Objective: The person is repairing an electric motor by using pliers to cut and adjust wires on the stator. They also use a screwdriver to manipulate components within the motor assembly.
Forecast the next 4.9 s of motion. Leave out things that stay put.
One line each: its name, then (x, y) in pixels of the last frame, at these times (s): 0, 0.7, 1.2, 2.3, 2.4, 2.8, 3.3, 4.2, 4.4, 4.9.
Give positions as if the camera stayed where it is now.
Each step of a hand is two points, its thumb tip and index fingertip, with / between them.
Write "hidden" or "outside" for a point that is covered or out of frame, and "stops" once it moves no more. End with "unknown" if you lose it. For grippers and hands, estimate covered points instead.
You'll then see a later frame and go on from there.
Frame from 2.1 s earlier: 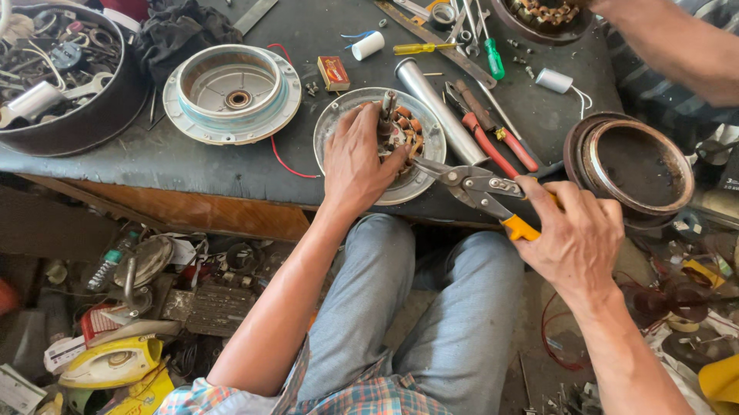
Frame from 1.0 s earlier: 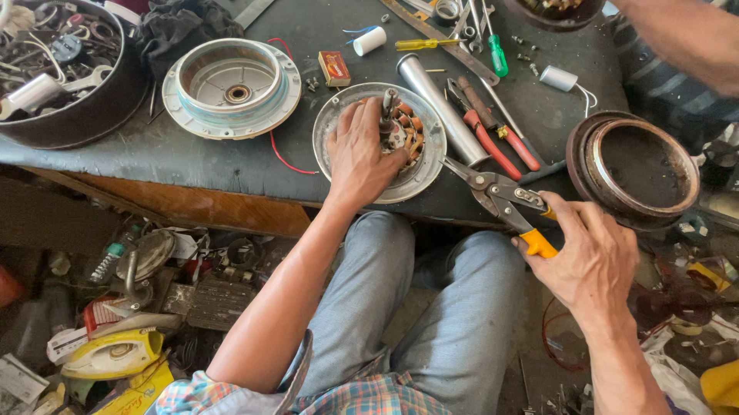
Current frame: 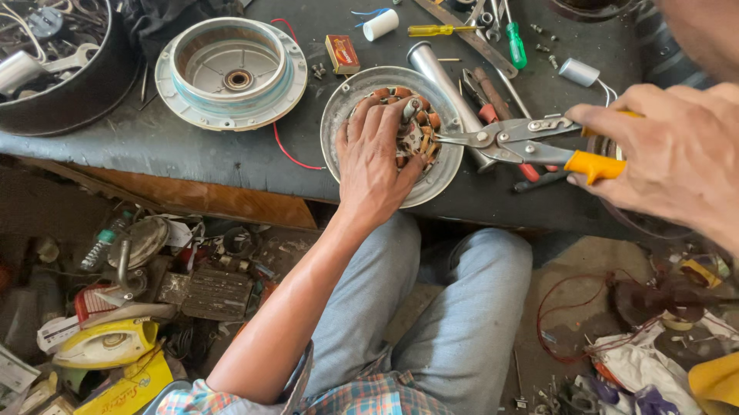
yellow-handled tin snips: (554, 142) (538, 98) (591, 78) (575, 184) (573, 183) (567, 162) (564, 147) (561, 133) (557, 122) (547, 94)
right hand: (577, 182)/(580, 118) (599, 126)/(561, 65) (611, 117)/(618, 45) (597, 212)/(597, 160) (597, 208)/(594, 157) (602, 189)/(584, 131) (626, 171)/(582, 115) (610, 140)/(567, 99) (614, 120)/(562, 88) (589, 88)/(539, 57)

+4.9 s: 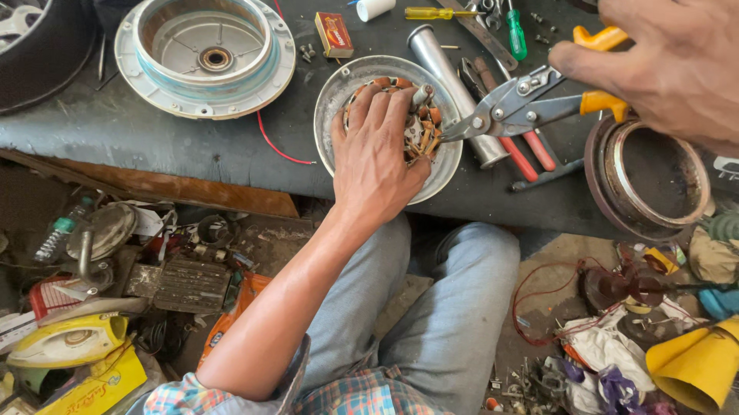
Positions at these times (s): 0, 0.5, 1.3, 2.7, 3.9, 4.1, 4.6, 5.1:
yellow-handled tin snips: (563, 92) (553, 87) (572, 115) (572, 135) (565, 133) (563, 115) (550, 101) (543, 121)
copper-wound stator in round metal cover: (391, 127) (389, 125) (384, 128) (385, 131) (377, 128) stops
left hand: (424, 158)/(411, 88) (418, 156)/(408, 88) (417, 154)/(401, 90) (418, 155)/(402, 94) (412, 151)/(397, 89) stops
right hand: (610, 88)/(561, 50) (591, 65)/(557, 53) (631, 126)/(582, 82) (609, 164)/(589, 107) (611, 163)/(579, 104) (621, 138)/(573, 85) (597, 118)/(558, 73) (577, 133)/(591, 110)

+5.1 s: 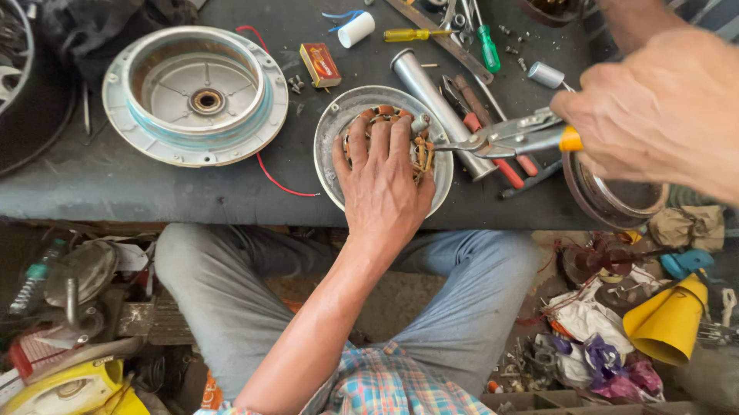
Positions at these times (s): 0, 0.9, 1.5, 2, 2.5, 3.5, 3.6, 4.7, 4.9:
yellow-handled tin snips: (550, 130) (564, 179) (563, 179) (559, 208) (531, 220) (549, 120) (555, 121) (582, 133) (582, 133)
copper-wound stator in round metal cover: (387, 150) (400, 154) (399, 155) (398, 156) (400, 155) (410, 154) stops
left hand: (426, 169)/(405, 115) (439, 177)/(415, 118) (437, 176)/(417, 121) (435, 177)/(418, 118) (439, 178)/(412, 118) (424, 167)/(412, 111) (425, 167)/(411, 114) (436, 178)/(409, 113) (431, 178)/(413, 113)
right hand: (583, 140)/(596, 119) (574, 209)/(573, 172) (573, 209)/(572, 175) (552, 221)/(558, 228) (534, 230)/(503, 235) (504, 141)/(545, 80) (502, 142)/(523, 95) (469, 181)/(471, 158) (465, 187)/(468, 158)

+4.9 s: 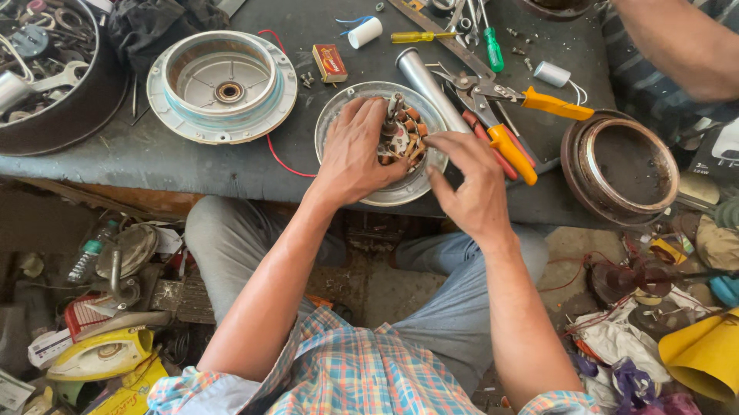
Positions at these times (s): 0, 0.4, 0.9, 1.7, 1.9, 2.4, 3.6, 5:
small yellow screwdriver: (420, 36) (420, 36) (420, 36) (420, 36) (420, 36) (420, 36) (422, 36) (427, 173)
left hand: (405, 164)/(388, 105) (399, 167)/(391, 103) (398, 165)/(394, 103) (397, 170)/(396, 103) (398, 169)/(399, 102) (396, 165)/(393, 102) (400, 173)/(402, 129) (405, 175)/(406, 118)
right hand: (432, 169)/(432, 141) (426, 173)/(423, 150) (426, 173)/(424, 138) (432, 166)/(430, 140) (430, 170)/(428, 142) (423, 175)/(427, 150) (430, 37)/(431, 28) (441, 202)/(432, 176)

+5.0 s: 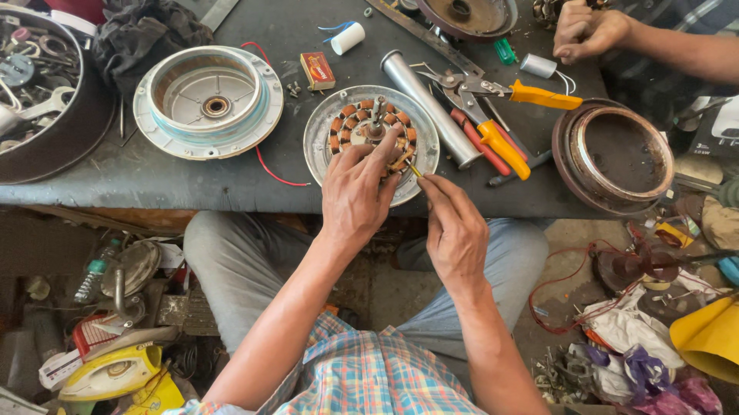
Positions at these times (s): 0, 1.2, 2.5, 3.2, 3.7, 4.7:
small yellow screwdriver: (418, 175) (418, 175) (473, 175) (415, 179) (420, 181) (421, 180)
left hand: (397, 178)/(393, 122) (389, 165)/(390, 112) (396, 150)/(376, 143) stops
right hand: (435, 203)/(423, 178) (428, 207)/(423, 177) (479, 182)/(485, 175) (404, 179)/(401, 162) (406, 177)/(407, 168) (410, 180)/(405, 171)

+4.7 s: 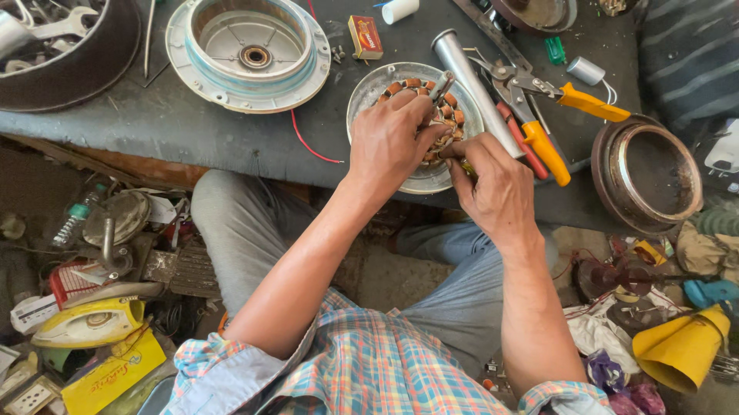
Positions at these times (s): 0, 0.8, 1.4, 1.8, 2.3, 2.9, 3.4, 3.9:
small yellow screwdriver: (464, 165) (465, 168) hidden hidden hidden (489, 157) (474, 145) (480, 143)
left hand: (446, 129)/(424, 121) (447, 124)/(425, 118) (450, 126)/(423, 122) (450, 127)/(423, 121) (449, 126)/(423, 122) (450, 128)/(423, 123) (447, 129)/(424, 119) (441, 163)/(431, 102)
right hand: (452, 163)/(450, 153) (451, 166)/(453, 152) (450, 157)/(459, 150) (449, 157)/(456, 151) (449, 156)/(457, 150) (475, 147)/(475, 138) (458, 139)/(462, 128) (462, 134)/(468, 130)

